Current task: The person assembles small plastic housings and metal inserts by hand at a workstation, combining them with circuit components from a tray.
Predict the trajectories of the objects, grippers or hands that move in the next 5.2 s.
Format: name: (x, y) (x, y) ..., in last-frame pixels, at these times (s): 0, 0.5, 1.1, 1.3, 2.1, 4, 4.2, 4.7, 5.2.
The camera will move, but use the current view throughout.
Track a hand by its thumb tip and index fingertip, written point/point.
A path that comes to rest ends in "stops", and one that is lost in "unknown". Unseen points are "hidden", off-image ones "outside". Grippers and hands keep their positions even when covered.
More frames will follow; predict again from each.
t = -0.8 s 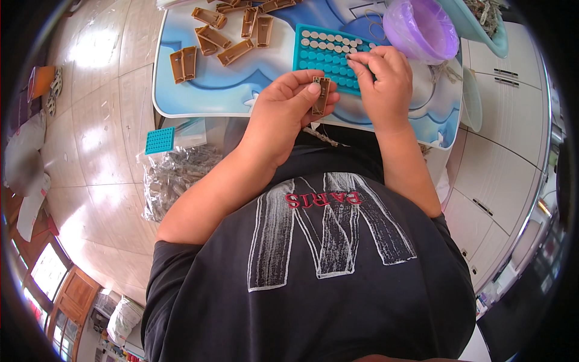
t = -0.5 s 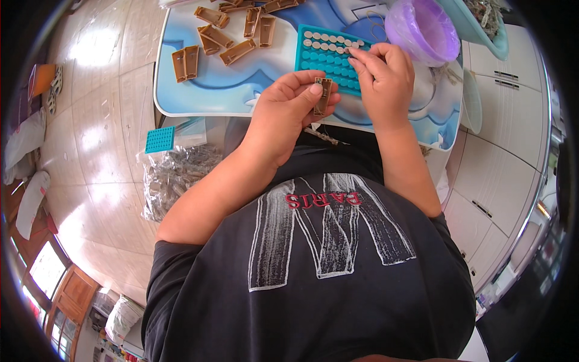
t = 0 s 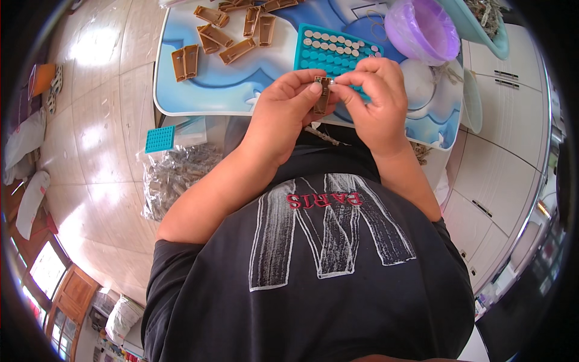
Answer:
brown housing half with circuit: (321, 95) (321, 94) (321, 94) (321, 94) (322, 95) (273, 95) (305, 95) (324, 109) (325, 106)
brown plastic housing cover: (266, 31) (266, 31) (266, 31) (266, 31) (266, 31) (299, 37) (325, 92) (337, 110) (360, 101)
silver button cell: (355, 52) (355, 52) (329, 81) (323, 84) hidden hidden hidden hidden hidden
left hand: (316, 82)/(324, 76) (317, 81)/(325, 75) (317, 82)/(325, 75) (317, 82)/(326, 75) (318, 80)/(325, 76) (267, 77)/(281, 71) (302, 86)/(313, 80) (330, 94)/(340, 91) (326, 85)/(341, 82)
right hand: (338, 84)/(347, 81) (362, 57)/(364, 50) (335, 83)/(346, 80) (331, 89)/(338, 86) (373, 68)/(376, 63) (302, 52)/(295, 15) (331, 100)/(320, 72) (339, 123)/(332, 68) (342, 123)/(373, 68)

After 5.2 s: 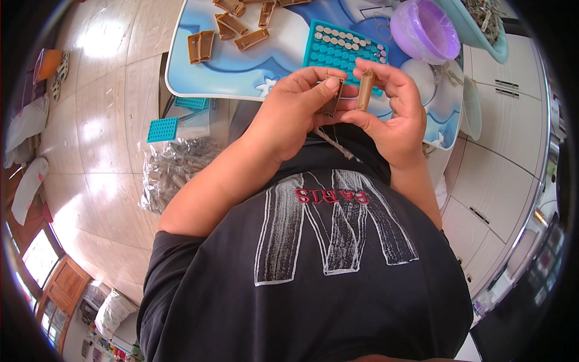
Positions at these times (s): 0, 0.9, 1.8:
brown housing half with circuit: (331, 97) (334, 100) (364, 103)
brown plastic housing cover: (365, 91) (343, 99) (364, 98)
left hand: (333, 76)/(346, 75) (332, 79)/(348, 82) (351, 111)/(349, 95)
right hand: (347, 111)/(377, 61) (335, 123)/(349, 74) (376, 107)/(372, 85)

